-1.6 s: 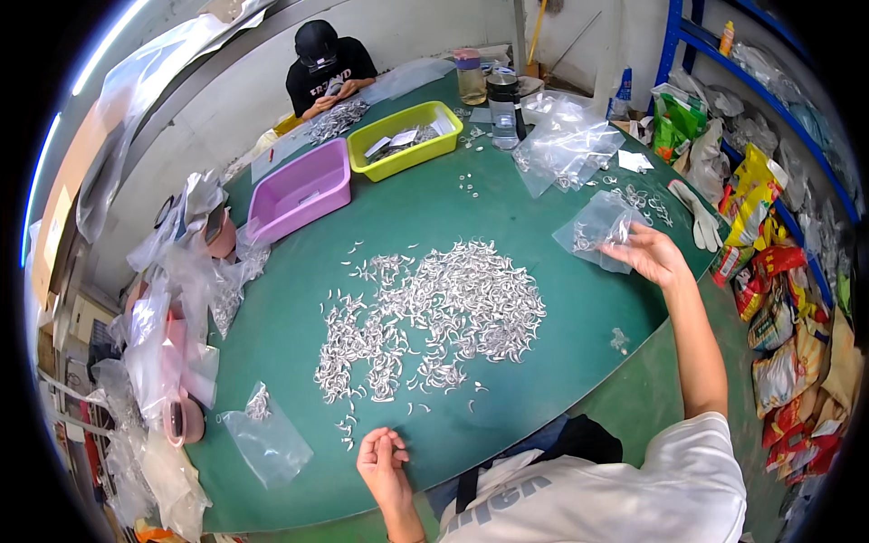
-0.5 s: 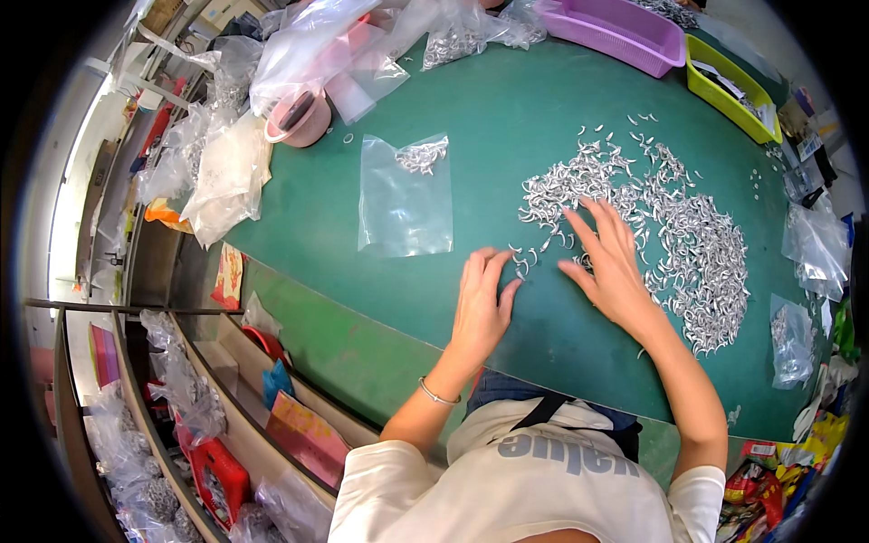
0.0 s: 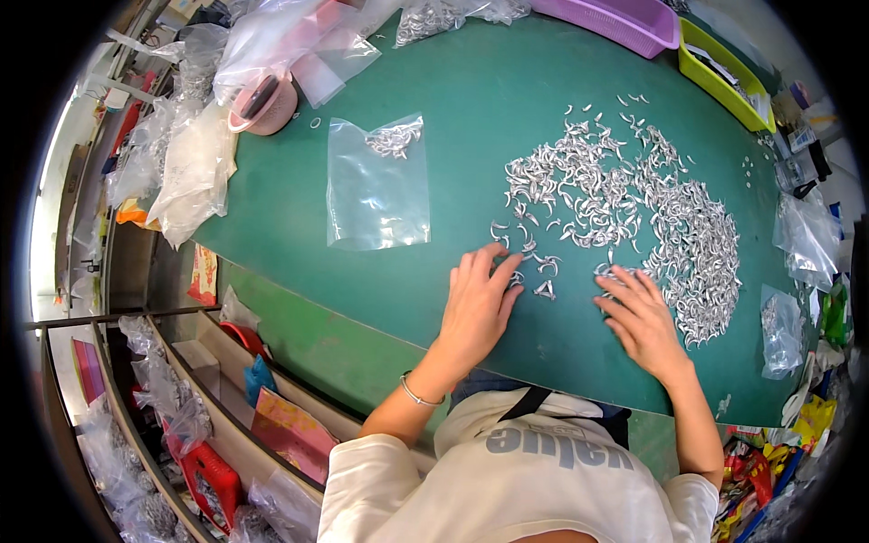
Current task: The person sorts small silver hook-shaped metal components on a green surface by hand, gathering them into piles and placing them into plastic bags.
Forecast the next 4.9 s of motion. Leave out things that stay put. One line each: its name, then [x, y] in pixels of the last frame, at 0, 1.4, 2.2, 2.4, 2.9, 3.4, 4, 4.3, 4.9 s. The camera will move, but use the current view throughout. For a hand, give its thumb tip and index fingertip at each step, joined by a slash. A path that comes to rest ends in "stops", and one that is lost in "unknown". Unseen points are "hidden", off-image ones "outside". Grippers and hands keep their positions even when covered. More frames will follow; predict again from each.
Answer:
left hand: [513, 288]/[520, 264] [555, 324]/[578, 303] [581, 324]/[599, 307] [582, 314]/[595, 299] [593, 281]/[600, 270] [586, 309]/[596, 292] [586, 321]/[591, 306] [562, 322]/[571, 301] [583, 314]/[587, 301]
right hand: [611, 323]/[600, 300] [663, 313]/[666, 301] [639, 291]/[644, 286] [639, 294]/[646, 286] [641, 291]/[646, 282] [695, 312]/[687, 302] [680, 330]/[672, 328] [652, 305]/[642, 291] [670, 300]/[664, 277]

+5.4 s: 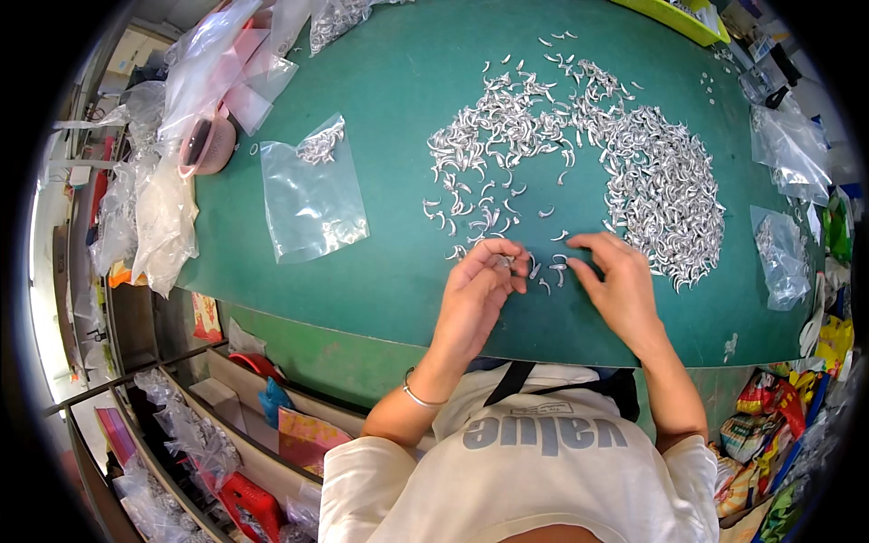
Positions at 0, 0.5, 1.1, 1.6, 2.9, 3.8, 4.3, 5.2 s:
left hand: [511, 259]/[516, 248] [526, 285]/[531, 274] [527, 278]/[569, 284] [516, 289]/[532, 289] [467, 234]/[473, 228] [470, 174]/[478, 183] [451, 189]/[451, 192] [448, 197]/[446, 184]
right hand: [574, 261]/[578, 251] [575, 257]/[581, 251] [550, 327]/[545, 320] [559, 211]/[558, 201] [551, 191]/[557, 192] [517, 197]/[514, 188] [500, 195]/[499, 186] [520, 158]/[518, 170]

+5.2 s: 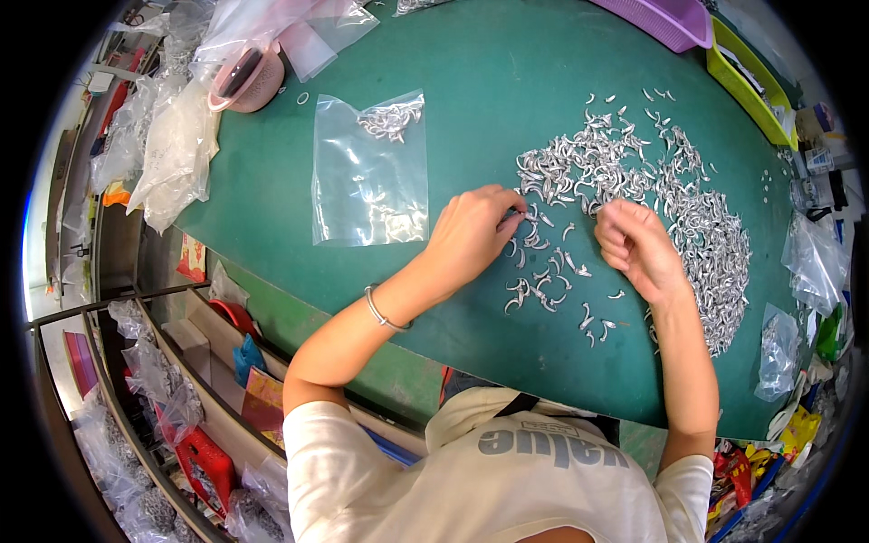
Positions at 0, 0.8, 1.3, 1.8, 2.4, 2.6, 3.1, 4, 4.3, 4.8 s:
handful of silver metal hooks: hidden hidden [499, 269] [492, 265] [482, 260] [472, 269] [462, 266] [441, 260] [466, 239] [468, 245]
handful of silver metal hooks: hidden [625, 256] [620, 256] hidden hidden hidden hidden [568, 248] [579, 231] [595, 205]
left hand: [516, 221]/[519, 207] [546, 262]/[547, 253] [519, 251]/[523, 254] [529, 282]/[526, 272] [471, 208]/[491, 250] [479, 226]/[483, 262] [497, 252]/[494, 256] [441, 213]/[439, 252] [496, 223]/[500, 223] [502, 240]/[497, 230]
right hand: [609, 212]/[602, 222] [593, 256]/[589, 249] [584, 258]/[585, 239] [556, 256]/[563, 242] [590, 250]/[587, 252] [567, 265]/[570, 254] [561, 261]/[563, 247] [565, 236]/[565, 238] [524, 233]/[528, 217] [600, 176]/[580, 184]

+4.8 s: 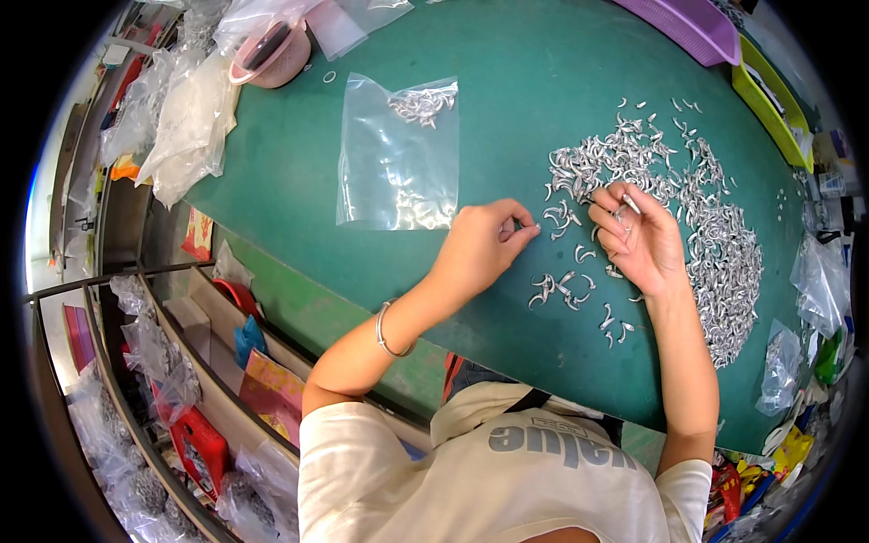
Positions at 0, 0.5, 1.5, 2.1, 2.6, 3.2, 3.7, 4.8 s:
handful of silver metal hooks: [495, 236] [497, 244] [500, 240] [493, 244] [487, 248] hidden hidden [506, 270]
handful of silver metal hooks: [626, 206] hidden hidden [620, 220] [627, 231] [627, 274] hidden [599, 277]
left hand: [528, 234]/[524, 223] [510, 202]/[521, 225] [515, 223]/[535, 202] [514, 242]/[511, 225] [486, 201]/[485, 229] [536, 285]/[531, 272] [527, 281]/[519, 267] [533, 269]/[531, 253]
right hand: [632, 178]/[613, 184] [564, 215]/[560, 203] [562, 206]/[572, 199] [590, 221]/[584, 213] [629, 205]/[621, 214] [596, 283]/[592, 275] [566, 294]/[566, 278] [573, 283]/[573, 286]

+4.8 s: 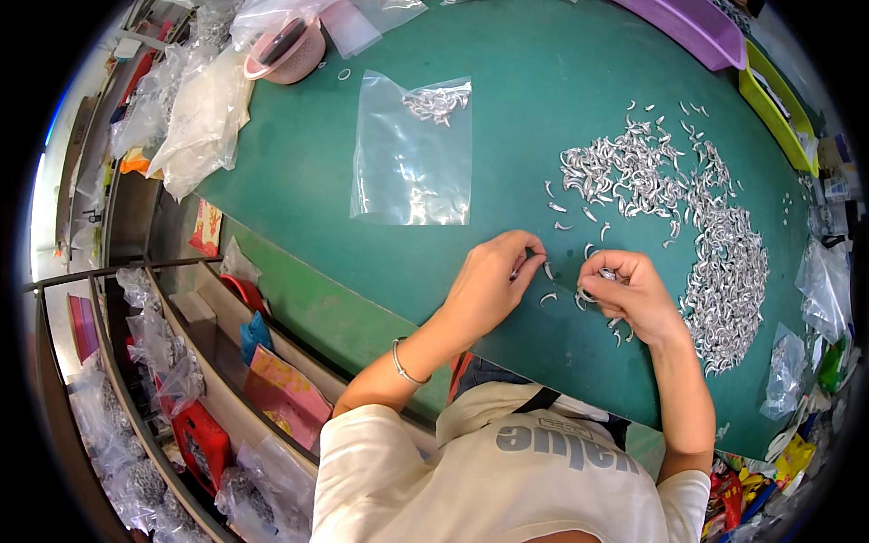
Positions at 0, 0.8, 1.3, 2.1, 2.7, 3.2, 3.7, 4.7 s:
handful of silver metal hooks: [517, 267] [518, 257] [526, 284] [537, 326] [591, 342] hidden hidden hidden
handful of silver metal hooks: [608, 276] [634, 281] [633, 296] [631, 315] [626, 322] [694, 374] [730, 405] [765, 393]
left hand: [544, 267]/[542, 251] [552, 261]/[548, 258] [558, 328]/[551, 302] [535, 287]/[538, 315] [588, 302]/[619, 308] [679, 355]/[696, 329] [652, 344]/[669, 350] [643, 364]/[654, 370]
right hand: [583, 281]/[583, 284] [631, 266]/[617, 261] [583, 312]/[585, 301] [596, 314]/[597, 304] [659, 298]/[636, 289] [651, 309]/[642, 300] [749, 389]/[746, 385] [775, 387]/[772, 371]

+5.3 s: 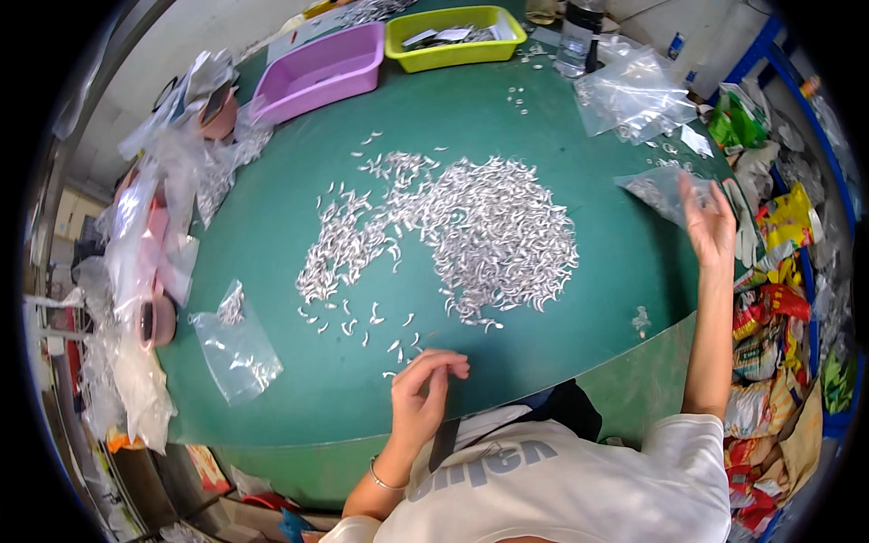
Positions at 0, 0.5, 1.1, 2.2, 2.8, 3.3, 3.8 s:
left hand: [441, 364]/[460, 359] [464, 336]/[467, 297] [449, 318]/[465, 295] [465, 315]/[476, 295] [523, 247]/[529, 211] [481, 290]/[502, 264] [486, 273]/[492, 238]
right hand: [712, 184]/[692, 174] [676, 253]/[708, 231] [507, 330]/[498, 301] [573, 232]/[565, 226] [585, 224]/[588, 228] [590, 214]/[581, 206] [587, 206]/[575, 206]

